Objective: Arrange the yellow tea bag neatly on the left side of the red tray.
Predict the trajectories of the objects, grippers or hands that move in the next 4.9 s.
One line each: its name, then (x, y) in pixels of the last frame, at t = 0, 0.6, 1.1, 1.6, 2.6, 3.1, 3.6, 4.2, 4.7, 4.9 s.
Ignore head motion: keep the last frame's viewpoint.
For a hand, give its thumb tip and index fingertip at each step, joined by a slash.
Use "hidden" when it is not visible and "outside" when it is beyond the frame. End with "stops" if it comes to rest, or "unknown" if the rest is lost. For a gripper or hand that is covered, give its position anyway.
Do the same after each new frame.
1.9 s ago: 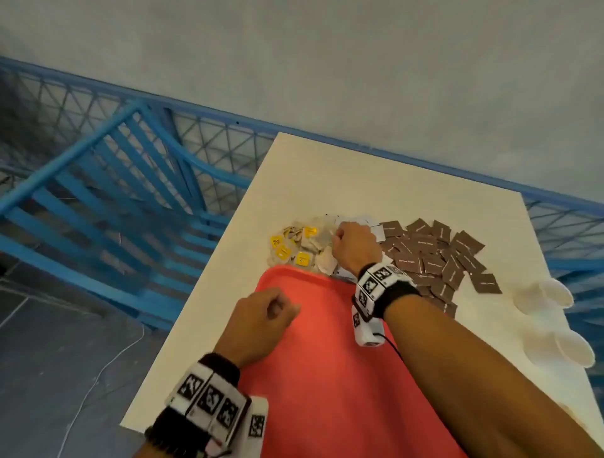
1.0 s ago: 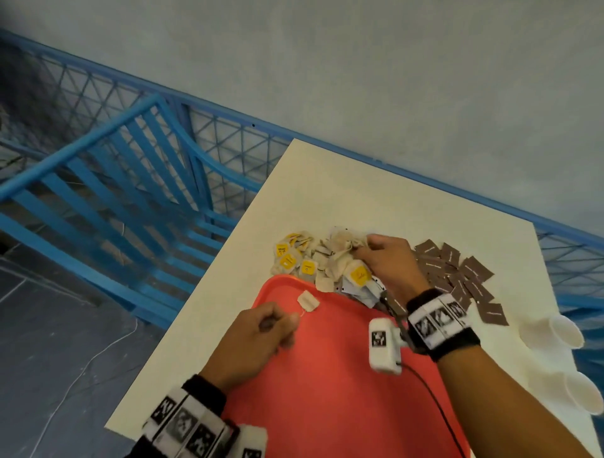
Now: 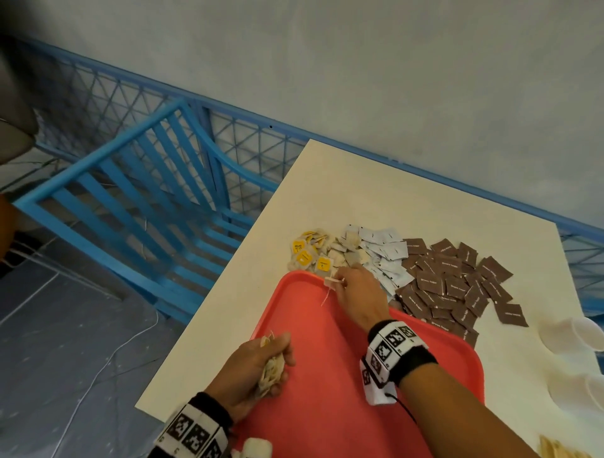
bunch of tea bags: (271, 372) (328, 389) (346, 434) (346, 429) (252, 392) (253, 393) (253, 389) (265, 378) (318, 432) (319, 432)
yellow-tagged tea bag: (332, 281) (366, 385) outside (385, 430) (327, 350) (304, 323) stops
plain white tea bag: hidden hidden hidden hidden hidden hidden hidden hidden (362, 403) (378, 420)
left hand: (291, 334)/(292, 352) (360, 383)/(350, 391) (386, 446)/(367, 448) (383, 420)/(377, 436) (259, 399)/(264, 367) (261, 400)/(265, 367) (266, 397)/(268, 362) (279, 336)/(292, 345) (345, 376)/(347, 395) (360, 403)/(348, 407)
right hand: (334, 279)/(335, 286) (395, 390)/(393, 395) outside (389, 449)/(395, 456) (329, 355)/(334, 358) (316, 322)/(316, 333) (307, 322)/(311, 323) (306, 361)/(309, 364) (374, 397)/(372, 418) (394, 401)/(390, 425)

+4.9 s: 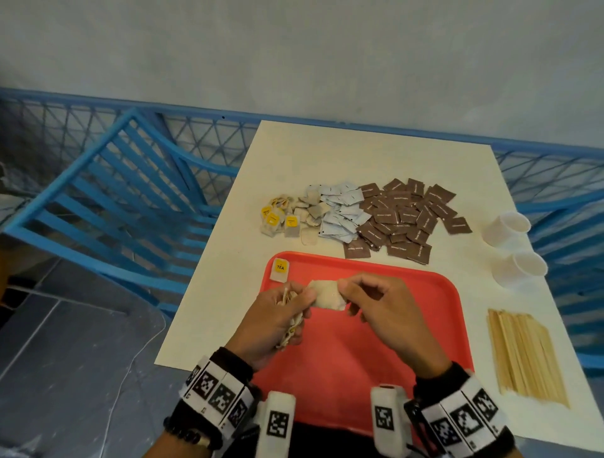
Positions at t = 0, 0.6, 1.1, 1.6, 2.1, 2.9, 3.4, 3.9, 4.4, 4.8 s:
bunch of tea bags: (290, 319) (290, 320) (256, 304) (251, 297) (273, 298) (291, 317) (298, 328) (309, 324) (262, 325) (248, 326)
plain white tea bag: (327, 295) (315, 309) (287, 297) (300, 279) (295, 271) stops
yellow-tagged tea bag: hidden hidden hidden hidden hidden (301, 313) (327, 321) (342, 330) (306, 295) (308, 271)
left hand: (315, 291)/(311, 300) (332, 324)/(322, 293) (286, 286)/(290, 293) (264, 294)/(265, 288) (275, 297)/(281, 278) (294, 284)/(309, 282) (300, 292)/(314, 294) (348, 337)/(346, 318) (290, 318)/(289, 324) (266, 321)/(265, 320)
right hand: (339, 283)/(340, 300) (322, 285)/(317, 317) (296, 301)/(296, 306) (300, 282)/(304, 288) (300, 275)/(302, 274) (292, 332)/(307, 311) (327, 329)/(335, 342) (341, 331)/(336, 326) (313, 300)/(315, 308) (314, 271)/(315, 278)

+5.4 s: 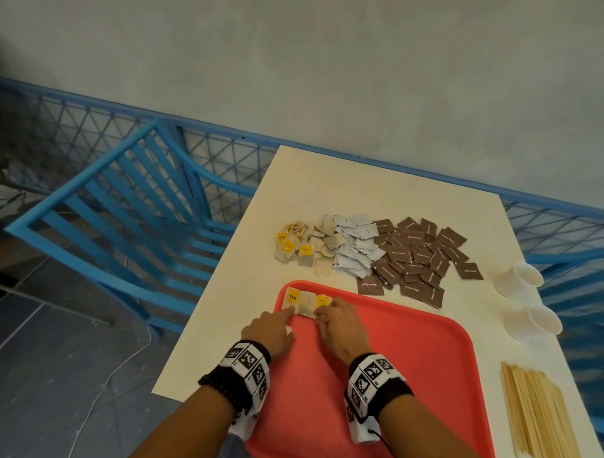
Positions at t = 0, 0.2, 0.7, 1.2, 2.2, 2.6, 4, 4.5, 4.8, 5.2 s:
bunch of tea bags: (277, 328) (282, 318) (322, 390) (325, 401) (307, 385) (311, 357) (250, 372) (249, 372) (308, 355) (320, 363)
yellow-tagged tea bag: hidden hidden (336, 385) (349, 385) (382, 345) (348, 359) (285, 320) stops
yellow-tagged tea bag: hidden hidden hidden hidden hidden hidden hidden hidden (322, 353) (381, 351)
left hand: (292, 329)/(292, 303) (295, 315)/(290, 299) (334, 355)/(347, 351) (333, 344)/(353, 363) (328, 354)/(345, 354) (352, 343)/(353, 360) (264, 369)/(261, 363) (255, 353)/(259, 352) (329, 335)/(330, 326) (347, 334)/(348, 335)
right hand: (320, 314)/(315, 312) (321, 315)/(316, 310) (343, 398)/(352, 409) (360, 377)/(362, 389) (392, 339)/(384, 343) (363, 367)/(365, 353) (292, 320)/(298, 331) (310, 315)/(305, 325) (328, 349)/(331, 377) (394, 346)/(386, 358)

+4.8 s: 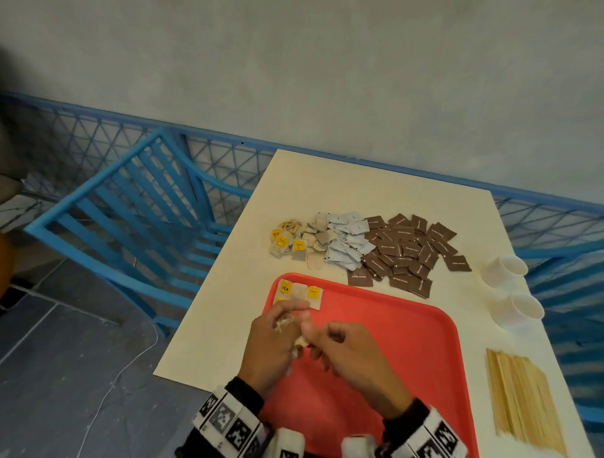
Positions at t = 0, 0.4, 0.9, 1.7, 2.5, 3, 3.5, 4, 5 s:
bunch of tea bags: (290, 332) (298, 337) (322, 333) (286, 301) hidden hidden (295, 325) (307, 344) (313, 341)
yellow-tagged tea bag: (302, 330) (354, 325) (359, 315) (325, 299) (294, 308) (295, 311) stops
green-tagged tea bag: hidden hidden hidden hidden hidden hidden hidden (317, 343) (374, 258)
left hand: (309, 314)/(310, 307) (322, 310)/(325, 313) (361, 326)/(357, 312) (314, 284)/(321, 289) (275, 317)/(277, 308) (278, 315)/(277, 308) (310, 281)/(325, 287) (316, 305)/(328, 313) (311, 309)/(324, 319)
right hand: (305, 324)/(310, 351) (363, 319)/(357, 330) (379, 316)/(359, 342) (347, 310)/(345, 312) (292, 313)/(294, 319) (298, 316)/(304, 322) (326, 327)/(333, 336) (326, 352)/(329, 351) (372, 270)/(368, 267)

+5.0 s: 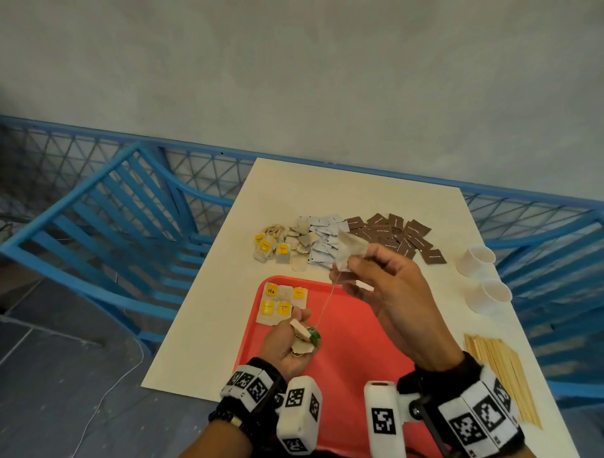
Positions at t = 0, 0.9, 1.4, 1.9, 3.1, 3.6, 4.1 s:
bunch of tea bags: (301, 338) (318, 246) (309, 268) (318, 254) (246, 320) (260, 320) (257, 327)
green-tagged tea bag: (350, 250) (351, 252) (348, 260) (359, 259) (258, 327) (291, 331) (286, 334)
left hand: (297, 308)/(310, 316) (364, 227)/(356, 247) (361, 239)/(349, 259) (368, 269)/(371, 248) (262, 321)/(259, 325) (281, 313)/(292, 326) (283, 325)/(284, 325)
right hand: (350, 261)/(345, 259) (378, 262)/(370, 246) (369, 263)/(365, 255) (373, 265)/(372, 262) (337, 353)/(335, 360) (293, 324)/(296, 324) (286, 333)/(290, 333)

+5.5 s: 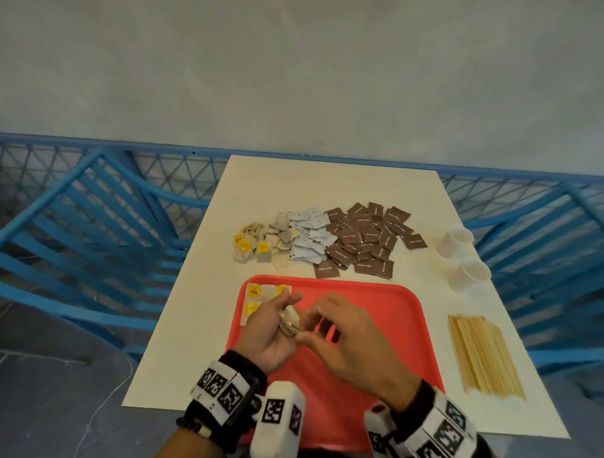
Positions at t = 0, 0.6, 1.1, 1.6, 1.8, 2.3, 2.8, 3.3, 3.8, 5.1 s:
bunch of tea bags: (288, 322) (269, 340) hidden hidden hidden hidden hidden (244, 340) (281, 315) (224, 338)
plain white tea bag: (293, 319) (323, 292) (293, 293) (257, 299) (259, 298) (243, 335) (244, 329) hidden hidden (244, 329)
yellow-tagged tea bag: hidden hidden hidden hidden hidden hidden hidden (244, 335) (317, 307) (268, 332)
left hand: (292, 289)/(304, 296) (273, 292)/(283, 301) (290, 273)/(299, 280) (253, 285)/(251, 289) (231, 300)/(230, 302) (233, 353)/(225, 354) (231, 350)/(225, 355) (245, 288)/(270, 298) (273, 290)/(288, 294) (242, 337)/(240, 336)
right hand: (296, 341)/(301, 329) (329, 285)/(332, 286) (332, 255)/(314, 280) (258, 306)/(260, 306) (258, 306)/(264, 309) (239, 332)/(246, 343) (244, 339)/(244, 345) (265, 328)/(266, 319) (320, 311)/(317, 310) (269, 337)/(273, 336)

